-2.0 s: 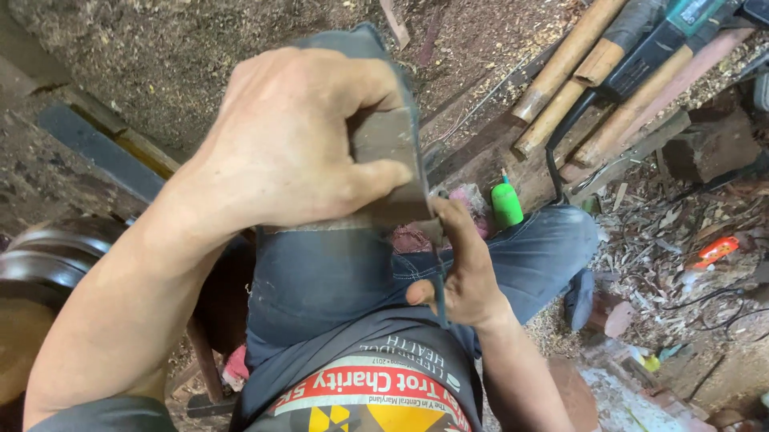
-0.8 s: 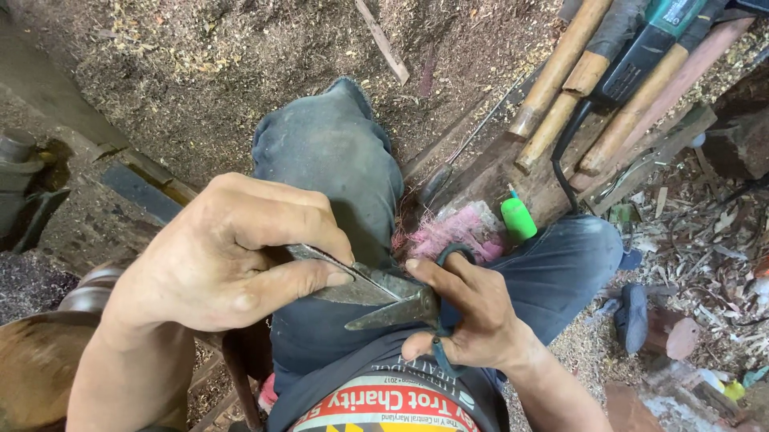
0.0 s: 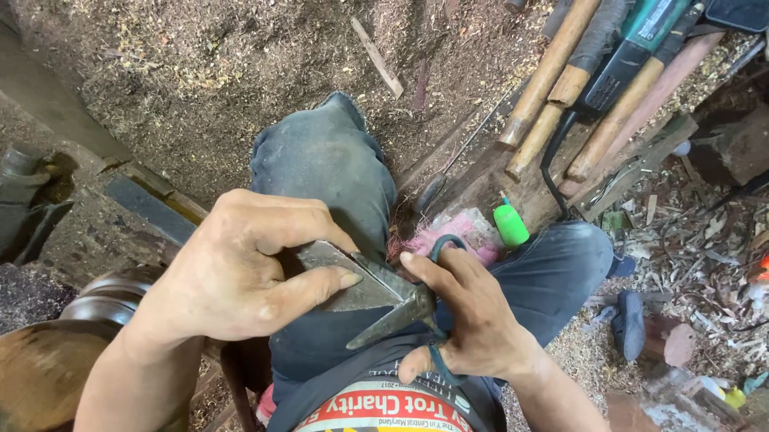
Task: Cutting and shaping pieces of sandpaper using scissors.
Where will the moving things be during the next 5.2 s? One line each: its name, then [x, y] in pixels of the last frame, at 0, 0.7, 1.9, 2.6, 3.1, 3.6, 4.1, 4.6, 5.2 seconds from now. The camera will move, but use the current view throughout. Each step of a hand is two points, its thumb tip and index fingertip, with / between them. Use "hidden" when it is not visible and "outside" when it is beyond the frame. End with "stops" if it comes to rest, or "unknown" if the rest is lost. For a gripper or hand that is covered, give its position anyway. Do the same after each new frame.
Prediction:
brown sandpaper sheet: [342, 276] [393, 249] [404, 240] [409, 273] [424, 276] [422, 285] [415, 287] [421, 289] [408, 275]
scissors with teal handles: [418, 302] [485, 206] [473, 291] [470, 309] [460, 307] [463, 310] [466, 327] [476, 323] [480, 313]
left hand: [339, 276]/[345, 257] [394, 230]/[443, 156] [427, 256]/[363, 216] [427, 279]/[363, 266] [428, 278]/[356, 280] [430, 285]/[366, 286] [423, 289]/[371, 278] [429, 294]/[380, 275] [423, 285]/[425, 271]
right hand: [401, 382]/[411, 255] [428, 273]/[448, 208] [462, 364]/[453, 247] [451, 392]/[455, 256] [446, 387]/[446, 263] [444, 380]/[440, 271] [450, 377]/[436, 289] [456, 370]/[443, 283] [463, 340]/[445, 299]

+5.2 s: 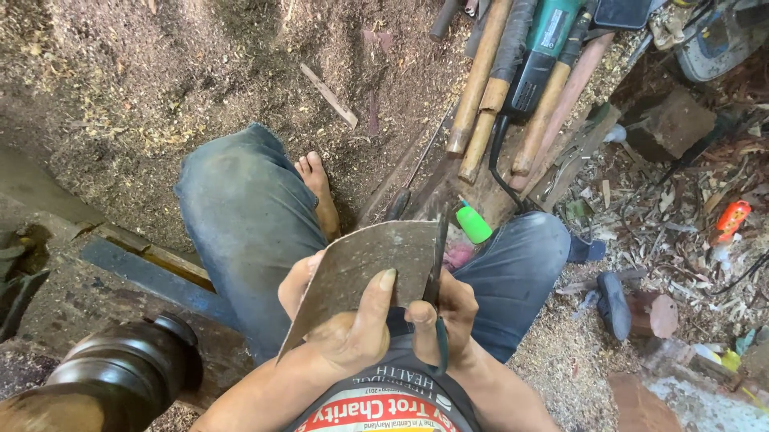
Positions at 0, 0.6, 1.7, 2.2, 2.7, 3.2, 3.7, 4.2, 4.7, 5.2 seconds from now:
brown sandpaper sheet: [367, 270] [378, 265] [356, 310] [355, 320] [361, 344] [362, 362] [359, 347] [364, 327] [364, 350] [369, 355]
scissors with teal handles: [434, 288] [445, 269] [453, 319] [445, 327] [443, 328] [445, 335] [507, 281] [460, 293] [439, 323] [441, 324]
left hand: [386, 278]/[376, 261] [396, 272]/[386, 258] [381, 283]/[401, 278] [376, 295]/[395, 288] [378, 317]/[400, 309] [379, 336]/[397, 331] [379, 321]/[400, 309] [385, 308]/[408, 292] [385, 333]/[406, 326] [389, 335]/[407, 327]
right hand: [418, 311]/[406, 285] [427, 308]/[412, 254] [462, 396]/[429, 286] [439, 404]/[428, 302] [426, 353]/[437, 298] [442, 345]/[444, 307] [491, 328]/[491, 262] [446, 335]/[436, 268] [431, 349]/[432, 297] [437, 342]/[442, 308]

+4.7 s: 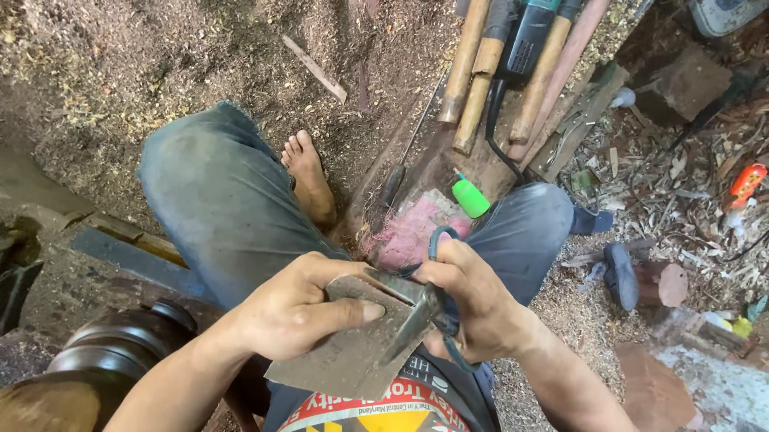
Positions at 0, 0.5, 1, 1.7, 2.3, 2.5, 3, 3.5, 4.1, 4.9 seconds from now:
brown sandpaper sheet: [348, 334] [353, 338] [369, 276] [343, 232] [352, 250] [353, 252] [363, 253] [372, 272] [381, 281] [384, 295]
scissors with teal handles: [429, 304] [433, 304] [479, 239] [450, 267] [433, 281] [436, 284] [436, 279] [438, 281] [440, 284] [428, 255]
left hand: [370, 316]/[393, 308] [374, 317]/[394, 309] [373, 247]/[390, 244] [331, 224]/[323, 217] [345, 241]/[333, 237] [347, 242]/[335, 237] [352, 242]/[348, 234] [365, 259]/[360, 257] [378, 261]/[371, 256] [381, 271]/[382, 266]
right hand: [421, 330]/[420, 277] [429, 322]/[434, 287] [435, 302]/[440, 240] [439, 345]/[434, 243] [422, 342]/[425, 273] [418, 330]/[423, 277] [416, 286]/[421, 253] [427, 281]/[427, 273] [425, 287]/[416, 241] [409, 264]/[424, 222]

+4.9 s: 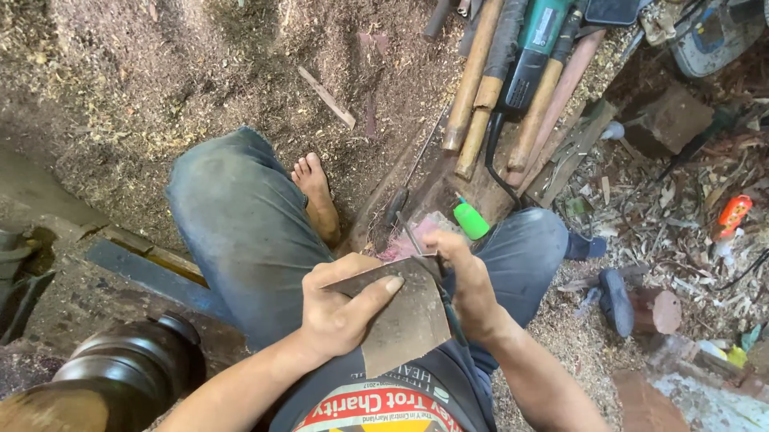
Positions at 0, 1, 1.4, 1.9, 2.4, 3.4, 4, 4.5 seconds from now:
brown sandpaper sheet: [392, 306] [335, 282] [349, 280] [346, 290] [346, 292] [356, 304] [359, 305] [370, 269]
scissors with teal handles: [433, 270] [453, 307] [443, 315] [436, 314] [435, 316] [442, 320] [443, 319] [452, 304]
left hand: [389, 283]/[390, 279] [366, 252]/[383, 236] [374, 253]/[382, 242] [382, 264]/[398, 255] [378, 268]/[394, 257] [378, 287]/[410, 282] [380, 293]/[418, 284] [388, 244]/[400, 237]
right hand: [415, 278]/[429, 239] [497, 380]/[435, 289] [460, 385]/[421, 289] [437, 390]/[423, 292] [445, 389]/[430, 292] [433, 368]/[428, 319] [434, 362]/[433, 316] [448, 381]/[425, 285]

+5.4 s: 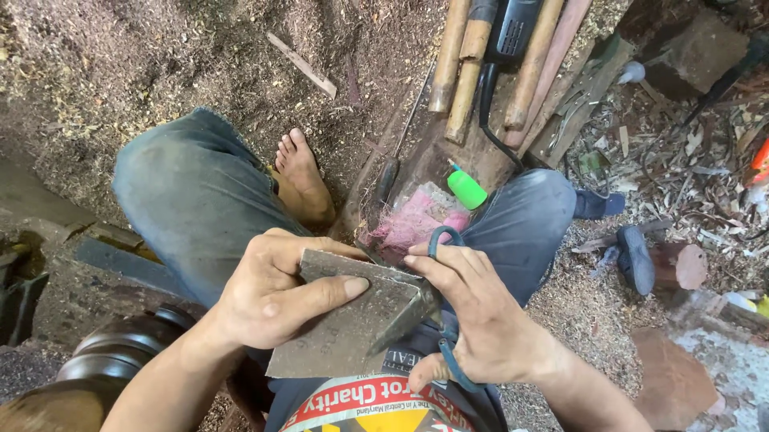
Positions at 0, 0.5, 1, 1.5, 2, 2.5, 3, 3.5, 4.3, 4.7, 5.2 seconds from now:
brown sandpaper sheet: [345, 316] [345, 321] [341, 334] [353, 340] [356, 344] [359, 348] [359, 347] [343, 313] [338, 281] [340, 283] [344, 293]
scissors with teal handles: [427, 300] [427, 304] [429, 315] [431, 312] [434, 315] [436, 320] [436, 319] [504, 258] [424, 314] stops
left hand: [355, 287]/[368, 272] [354, 293]/[367, 279] [352, 304]/[367, 297] [363, 308]/[383, 298] [366, 313]/[380, 312] [369, 320]/[386, 316] [374, 317]/[390, 314] [361, 277]/[377, 271] [372, 250]/[381, 237] [375, 250]/[384, 242] [381, 258]/[381, 253]
right hand: [410, 391]/[415, 259] [417, 405]/[416, 269] [414, 389]/[424, 287] [408, 376]/[419, 269] [406, 365]/[420, 265] [409, 373]/[421, 273] [412, 376]/[424, 276] [532, 335]/[469, 257] [446, 397]/[405, 297] [434, 397]/[405, 295] [441, 392]/[412, 304]

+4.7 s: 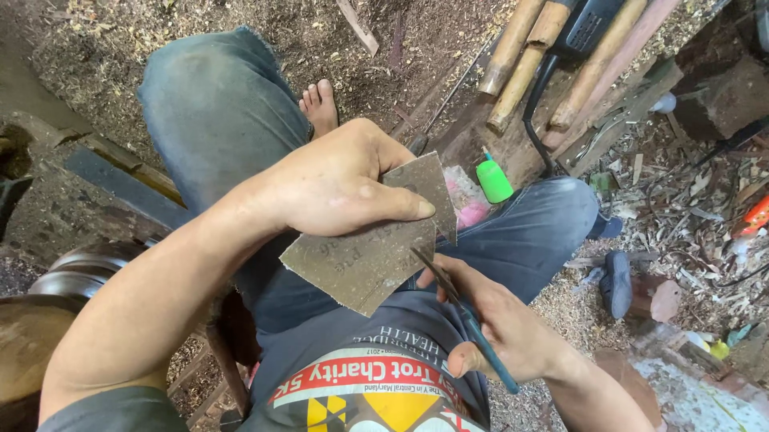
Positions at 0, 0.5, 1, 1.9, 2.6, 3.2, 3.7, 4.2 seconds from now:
brown sandpaper sheet: [373, 236] [373, 249] [368, 250] [367, 259] [375, 268] [382, 266] [376, 242] [388, 241]
scissors with teal handles: [451, 292] [451, 295] [455, 308] [449, 301] [448, 301] [449, 297] [475, 306] [456, 278]
left hand: [423, 207]/[427, 203] [424, 219]/[419, 215] [424, 230]/[425, 222] [428, 233]/[417, 233] [449, 223]/[417, 240] [452, 225]/[414, 241] [427, 210]/[420, 217] [391, 225]/[405, 220]
right hand: [457, 374]/[424, 267] [464, 371]/[428, 278] [479, 380]/[419, 293] [435, 339]/[430, 292] [435, 339]/[436, 293] [437, 339]/[436, 295] [468, 358]/[448, 274] [433, 357]/[448, 245]

